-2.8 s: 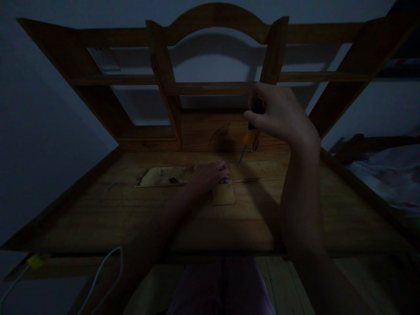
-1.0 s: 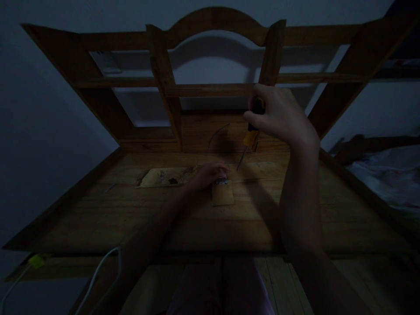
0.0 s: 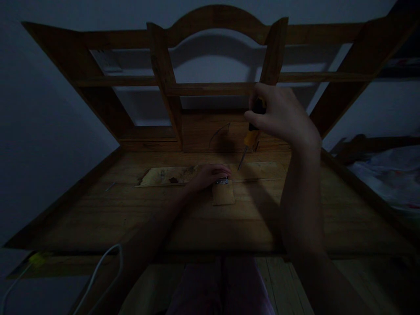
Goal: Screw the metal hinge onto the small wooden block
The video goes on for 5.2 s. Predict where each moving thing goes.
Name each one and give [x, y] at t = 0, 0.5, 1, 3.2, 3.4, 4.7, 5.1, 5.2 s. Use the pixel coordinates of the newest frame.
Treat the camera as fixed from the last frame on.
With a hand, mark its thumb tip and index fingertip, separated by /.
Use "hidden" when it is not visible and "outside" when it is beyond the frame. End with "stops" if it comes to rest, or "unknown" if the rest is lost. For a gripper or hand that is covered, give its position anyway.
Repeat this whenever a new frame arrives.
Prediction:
yellow and black screwdriver: [251, 136] [251, 136] [251, 137] [272, 129] [271, 130] [271, 130] [265, 135] [261, 136]
small metal screw: hidden hidden hidden hidden hidden [228, 144] [143, 147] hidden
left hand: [229, 175]/[231, 175] [229, 175]/[231, 175] [228, 175]/[229, 175] [227, 177]/[221, 178] [228, 176]/[221, 179] [228, 141]/[219, 151] [144, 149]/[144, 151] unknown
right hand: [248, 114]/[249, 112] [249, 114]/[249, 112] [249, 115]/[250, 113] [265, 106]/[268, 103] [265, 106]/[266, 103] [267, 105]/[268, 104] [262, 108]/[264, 106] [258, 111]/[260, 108]

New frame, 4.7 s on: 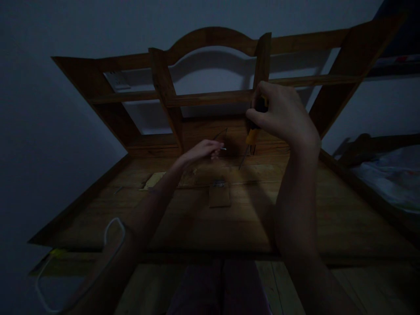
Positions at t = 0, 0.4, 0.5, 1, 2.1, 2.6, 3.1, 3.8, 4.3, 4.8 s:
yellow and black screwdriver: [252, 135] [249, 139] [245, 140] [220, 149] [254, 154] [245, 157] [233, 172] [210, 209] stops
small wooden block: [220, 195] [220, 195] [220, 195] [220, 195] hidden [218, 167] [214, 169] [222, 170] stops
metal hinge: [219, 184] [219, 184] [219, 184] [219, 184] hidden [220, 157] [216, 160] [229, 165] stops
small metal screw: [224, 149] [147, 153] hidden hidden hidden hidden hidden hidden hidden hidden
left hand: [223, 146]/[215, 155] [147, 156]/[148, 157] unknown
right hand: [251, 112]/[252, 111] [248, 114]/[251, 112] [245, 117]/[247, 114] [223, 130]/[225, 127] [267, 158]/[265, 155] [241, 158]/[244, 159] [234, 174]/[232, 170] [230, 171]/[234, 170] stops

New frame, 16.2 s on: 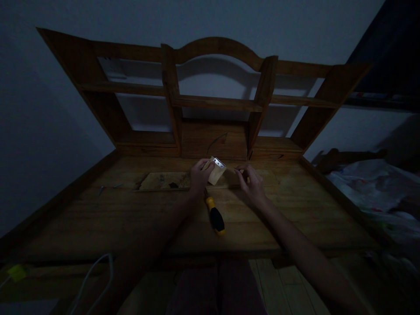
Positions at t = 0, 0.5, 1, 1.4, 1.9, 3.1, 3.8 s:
small wooden block: [215, 171] [118, 167] [92, 192] [141, 179] [222, 164] [220, 169] [219, 170]
metal hinge: [218, 163] [119, 155] [96, 180] [140, 167] [226, 160] [225, 164] [224, 165]
left hand: [214, 163]/[212, 163] [113, 159]/[112, 160] [85, 184]/[83, 186] [132, 168]/[134, 168] [224, 162]/[223, 161] [222, 167]/[220, 167] [221, 166]/[220, 167]
right hand: [238, 173]/[236, 171] [177, 181]/[176, 180] [124, 191]/[127, 186] [154, 164]/[162, 160] [228, 167]/[229, 168] [228, 168]/[227, 173] [227, 168]/[227, 172]

